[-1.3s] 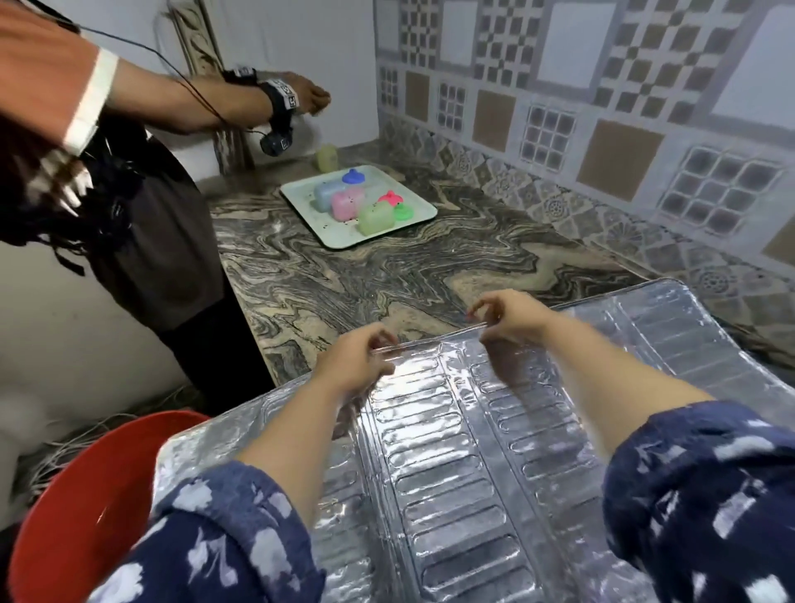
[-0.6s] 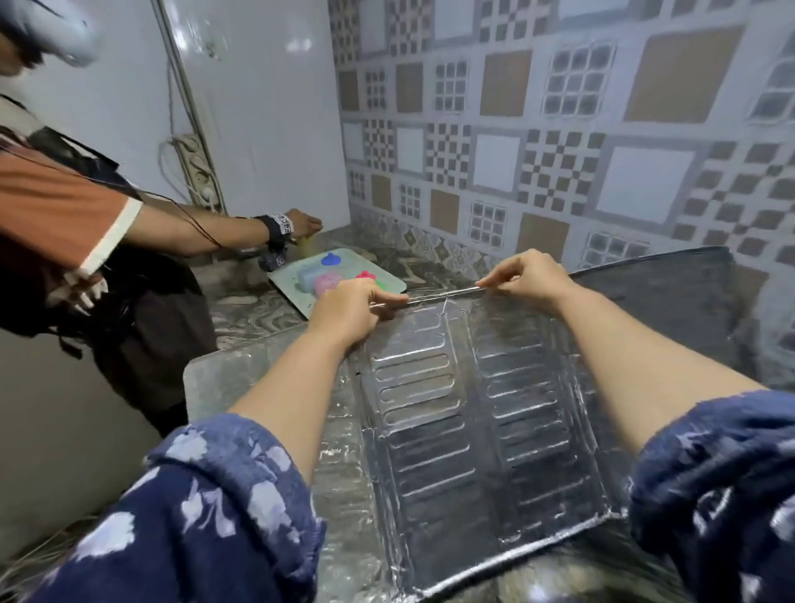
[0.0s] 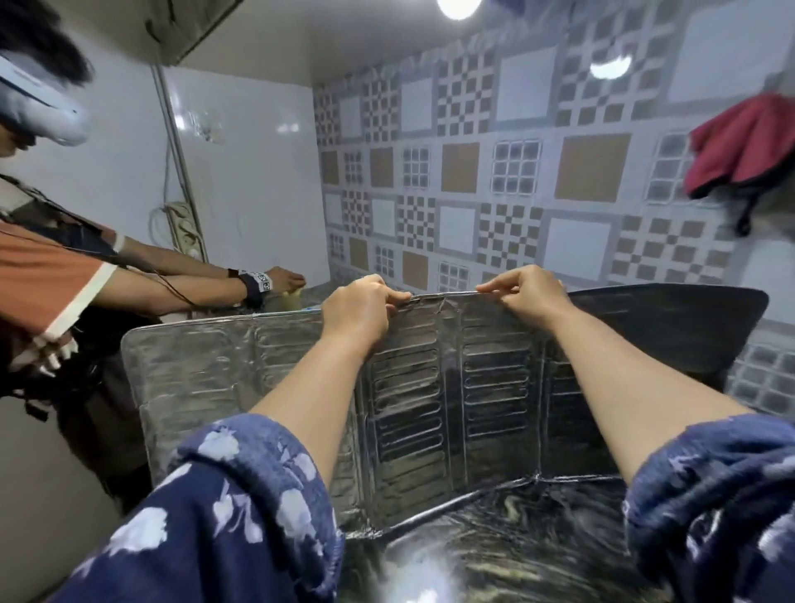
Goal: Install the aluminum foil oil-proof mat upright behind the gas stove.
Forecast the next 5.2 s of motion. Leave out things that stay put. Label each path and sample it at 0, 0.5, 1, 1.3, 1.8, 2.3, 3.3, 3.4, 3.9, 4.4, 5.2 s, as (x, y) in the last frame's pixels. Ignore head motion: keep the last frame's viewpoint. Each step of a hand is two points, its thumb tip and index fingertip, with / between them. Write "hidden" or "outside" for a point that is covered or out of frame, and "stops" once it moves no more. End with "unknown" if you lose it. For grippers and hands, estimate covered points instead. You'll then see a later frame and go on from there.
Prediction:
silver aluminum foil splatter guard: (453, 398) (457, 408) (497, 333) (591, 323) outside outside outside outside outside outside outside
left hand: (390, 299)/(403, 290) (387, 307)/(391, 302) (438, 254)/(440, 248) (537, 234)/(544, 229) (734, 238)/(757, 220) (794, 242)/outside outside outside outside outside outside
right hand: (496, 295)/(475, 287) (563, 298)/(530, 285) (597, 244)/(576, 231) (720, 217)/(701, 206) outside outside outside outside outside outside outside

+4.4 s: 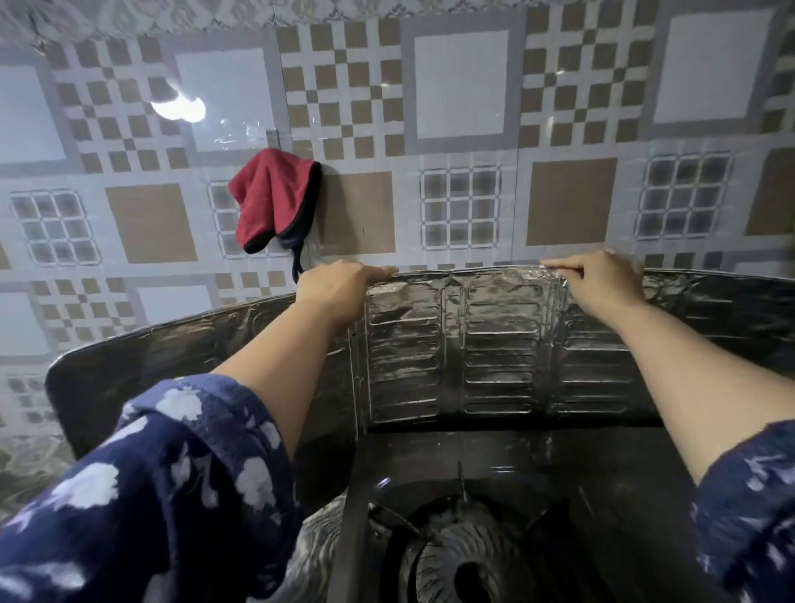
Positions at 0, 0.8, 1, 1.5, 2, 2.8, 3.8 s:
silver aluminum foil splatter guard: (491, 361) (489, 359) (485, 335) (489, 381) (490, 382) (494, 393) (496, 384)
left hand: (342, 277)/(398, 255) (356, 282)/(403, 255) (357, 252)/(395, 227) (362, 319)/(406, 297) (361, 321)/(392, 284) (301, 332)/(347, 298) (324, 347)/(329, 328)
right hand: (558, 264)/(543, 260) (551, 269)/(542, 260) (552, 246)/(543, 236) (547, 311)/(536, 305) (570, 311)/(525, 291) (433, 327)/(394, 303) (411, 328)/(385, 312)

